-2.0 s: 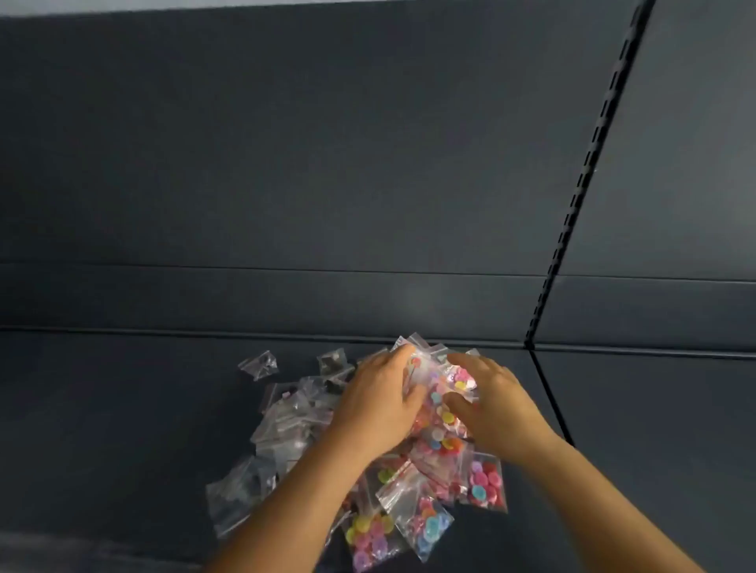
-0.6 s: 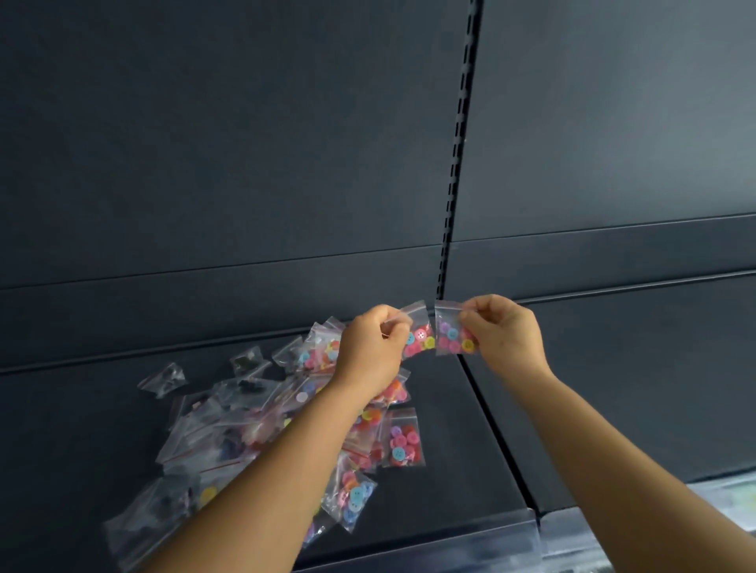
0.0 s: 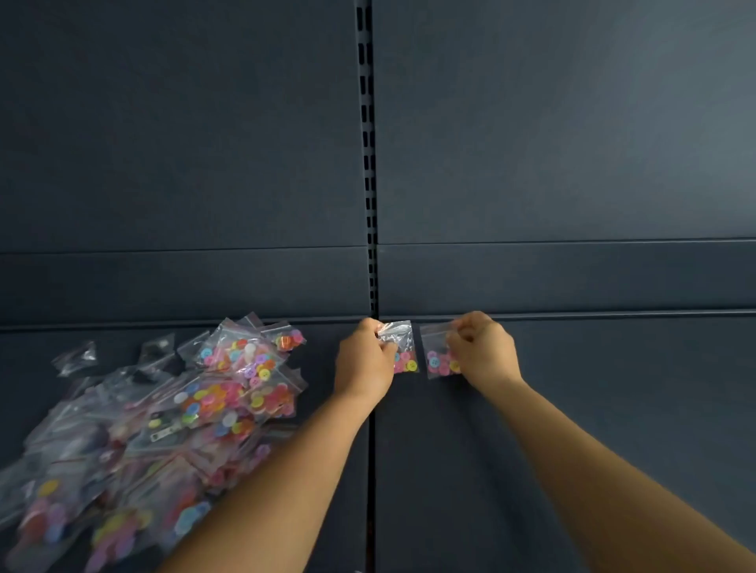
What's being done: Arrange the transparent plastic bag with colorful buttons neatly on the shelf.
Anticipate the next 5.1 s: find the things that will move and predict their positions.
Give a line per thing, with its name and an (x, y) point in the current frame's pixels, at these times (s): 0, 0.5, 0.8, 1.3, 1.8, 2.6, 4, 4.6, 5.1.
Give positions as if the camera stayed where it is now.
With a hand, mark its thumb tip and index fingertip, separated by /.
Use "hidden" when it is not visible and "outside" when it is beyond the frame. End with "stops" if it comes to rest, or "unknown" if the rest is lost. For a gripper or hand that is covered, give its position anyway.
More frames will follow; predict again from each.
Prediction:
clear bag of colorful buttons: (399, 348) (401, 346) (402, 338) (402, 333) (402, 340) stops
clear bag of colorful buttons: (441, 351) (433, 348) (438, 335) stops
clear bag of colorful buttons: hidden hidden hidden hidden hidden hidden (225, 395) (259, 365) (415, 357)
clear bag of colorful buttons: hidden hidden hidden hidden hidden hidden (256, 384) (288, 370) (448, 352)
left hand: (387, 339)/(381, 325) (409, 357)/(410, 357) (395, 361)/(410, 347) (392, 360)/(412, 333) (379, 360)/(379, 309) (209, 398)/(208, 363) (203, 397)/(209, 363) (242, 361)/(242, 369) (403, 341)/(407, 348)
right hand: (455, 334)/(452, 328) (437, 360)/(431, 364) (443, 348)/(429, 342) (445, 348)/(427, 342) (398, 354)/(391, 320) (255, 403)/(268, 373) (264, 391)/(275, 339) (296, 352)/(286, 365) (463, 333)/(457, 338)

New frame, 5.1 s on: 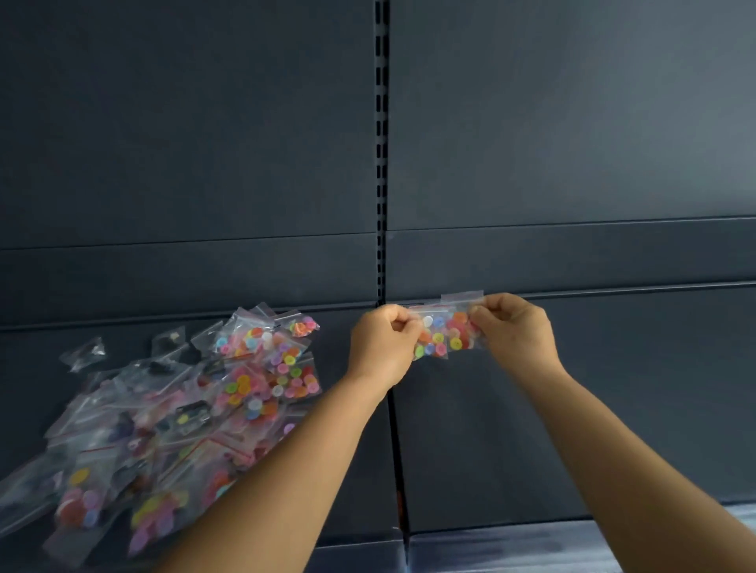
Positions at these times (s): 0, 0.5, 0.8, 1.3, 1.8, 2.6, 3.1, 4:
clear bag of colorful buttons: (430, 334) (486, 317) (487, 318) (477, 313) stops
clear bag of colorful buttons: (462, 327) (513, 319) stops
clear bag of colorful buttons: hidden (245, 384) (245, 384) (245, 384) (245, 384) (244, 381) (243, 380) (343, 346)
clear bag of colorful buttons: hidden (300, 378) (300, 378) (300, 378) (300, 378) (300, 378) (301, 369) (396, 339)
left hand: (419, 319)/(424, 325) (468, 302)/(474, 304) (471, 312)/(471, 284) (485, 336)/(491, 308) (484, 335)/(485, 296) (271, 380)/(255, 335) (254, 388)/(238, 337) (334, 340)/(337, 333)
right hand: (475, 310)/(469, 315) (526, 305)/(521, 308) (524, 308)/(523, 291) (517, 322)/(504, 319) (508, 324)/(505, 307) (295, 380)/(295, 340) (294, 380)/(302, 340) (392, 348)/(403, 317)

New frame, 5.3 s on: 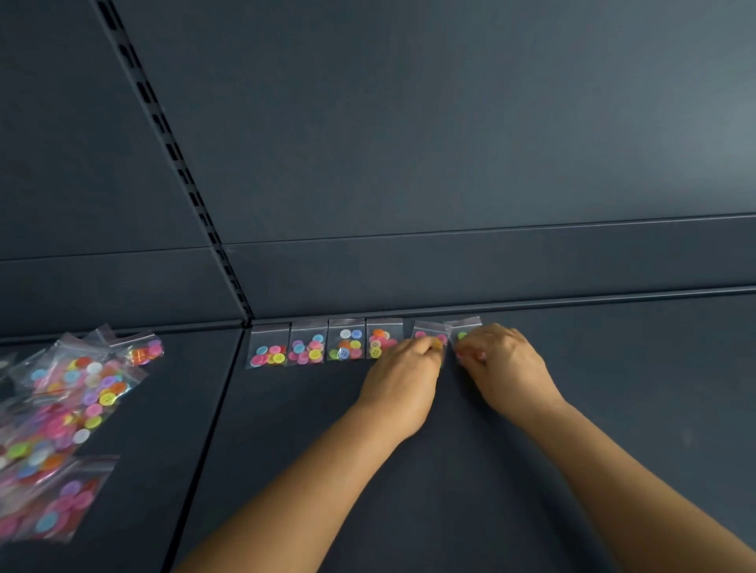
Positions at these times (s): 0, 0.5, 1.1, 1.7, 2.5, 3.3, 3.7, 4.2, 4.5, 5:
clear bag of colorful buttons: hidden hidden hidden hidden hidden (18, 493) (6, 489) (125, 461) (235, 442) (259, 440)
clear bag of pink and red buttons: (65, 504) (65, 504) (65, 504) (65, 504) (65, 504) (86, 504) (82, 518) (188, 458) (279, 443) (283, 434)
left hand: (415, 366)/(438, 340) (409, 374)/(436, 320) (416, 371)/(438, 323) (357, 379)/(347, 323) (16, 458)/(18, 397) outside outside (105, 439)/(108, 428) (217, 419)/(226, 412) (231, 438)/(254, 427)
right hand: (469, 354)/(463, 365) (470, 345)/(454, 346) (463, 344)/(452, 343) (371, 379)/(373, 327) (55, 465)/(85, 402) (81, 494)/(114, 437) (90, 498)/(91, 497) (188, 453)/(215, 402) (263, 434)/(304, 392) (281, 434)/(282, 423)

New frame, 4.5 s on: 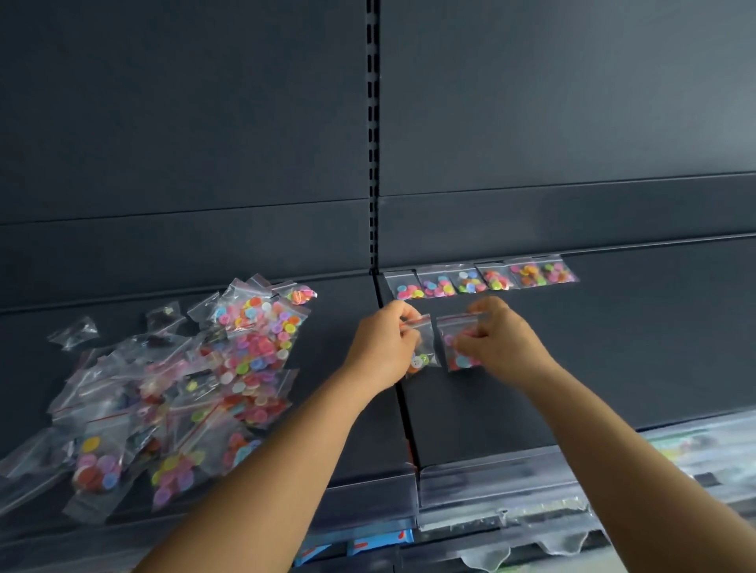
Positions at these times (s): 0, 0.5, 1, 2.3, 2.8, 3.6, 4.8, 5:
clear bag of colorful buttons: (422, 346) (430, 349) (424, 325) (420, 321) stops
clear bag of pink and red buttons: (461, 343) (457, 339) (458, 322) (453, 317) stops
clear bag of pink buttons: hidden hidden hidden hidden (249, 352) (259, 350) (422, 312) (472, 314)
clear bag of colorful buttons: hidden hidden hidden hidden (280, 324) (279, 335) (454, 295) (506, 301)
left hand: (410, 327)/(421, 319) (417, 345)/(425, 339) (422, 332)/(423, 313) (315, 342)/(291, 301) (241, 372)/(233, 354) (257, 352)/(236, 339) (401, 312)/(409, 297) (449, 314)/(453, 291)
right hand: (448, 337)/(467, 308) (456, 339)/(448, 334) (458, 324)/(447, 314) (327, 348)/(321, 300) (269, 388)/(267, 352) (278, 339)/(288, 320) (454, 299)/(452, 294) (507, 297)/(512, 287)

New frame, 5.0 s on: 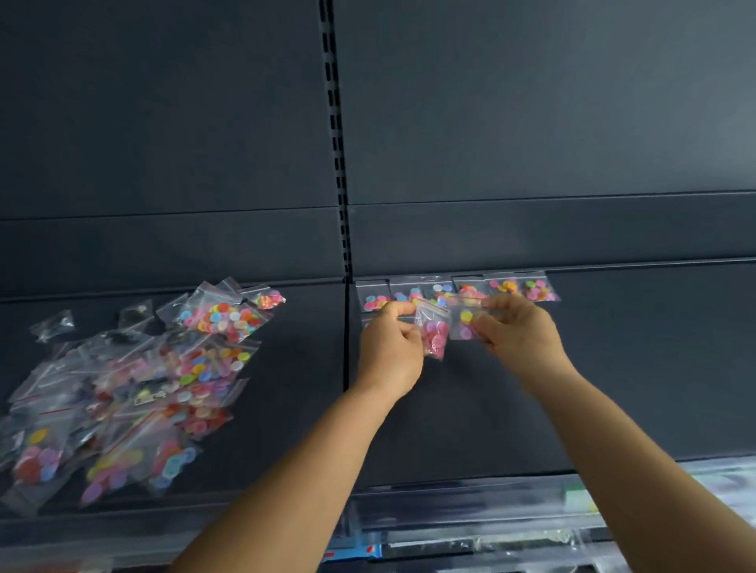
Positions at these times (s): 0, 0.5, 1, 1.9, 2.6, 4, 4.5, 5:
clear bag of pink buttons: (432, 330) (470, 337) (450, 322) (455, 330) stops
clear bag of colorful buttons: (467, 319) (502, 332) (484, 329) stops
clear bag of colorful buttons: hidden hidden hidden hidden hidden (148, 366) (152, 367) (162, 357)
clear bag of colorful buttons: hidden hidden hidden hidden hidden (190, 375) (207, 374) (177, 342)
left hand: (407, 328)/(415, 305) (456, 339)/(466, 316) (457, 346)/(463, 314) (450, 345)/(452, 303) (226, 367)/(216, 319) (174, 358)/(172, 359) (172, 356)/(173, 357) (177, 345)/(172, 355)
right hand: (469, 315)/(477, 304) (508, 336)/(508, 314) (494, 330)/(483, 335) (470, 327)/(467, 300) (254, 359)/(254, 322) (227, 387)/(236, 358) (254, 377)/(265, 367) (253, 332)/(245, 340)

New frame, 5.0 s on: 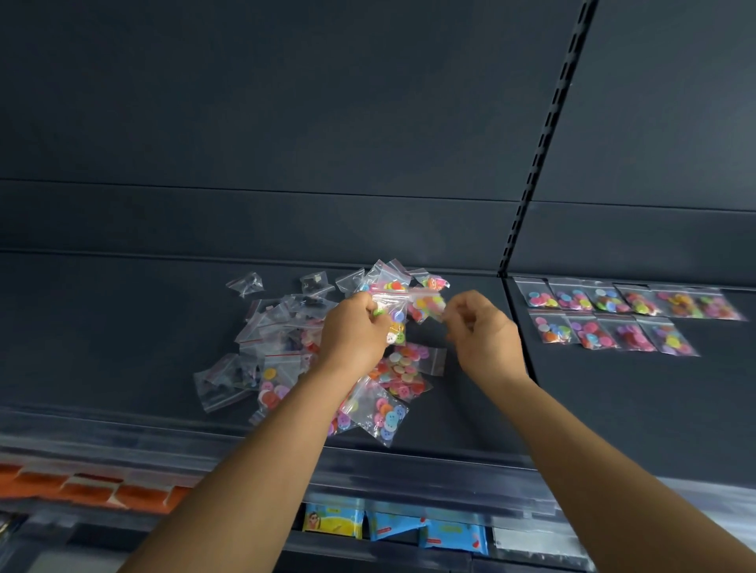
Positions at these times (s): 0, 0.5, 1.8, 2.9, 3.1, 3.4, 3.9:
clear bag of colorful buttons: (391, 319) (435, 292) (725, 330) (692, 335) (693, 333) (697, 337) (704, 343)
clear bag of colorful buttons: (426, 306) (476, 296) outside outside outside stops
left hand: (380, 312)/(375, 321) (458, 298)/(437, 299) outside/(733, 288) (726, 362)/(724, 329) (734, 361)/(726, 328) (716, 348)/(703, 304) (542, 325)/(527, 279)
right hand: (452, 309)/(446, 316) (481, 305)/(484, 295) outside outside/(742, 345) outside/(744, 337) (733, 337)/(719, 298) (559, 327)/(549, 287)

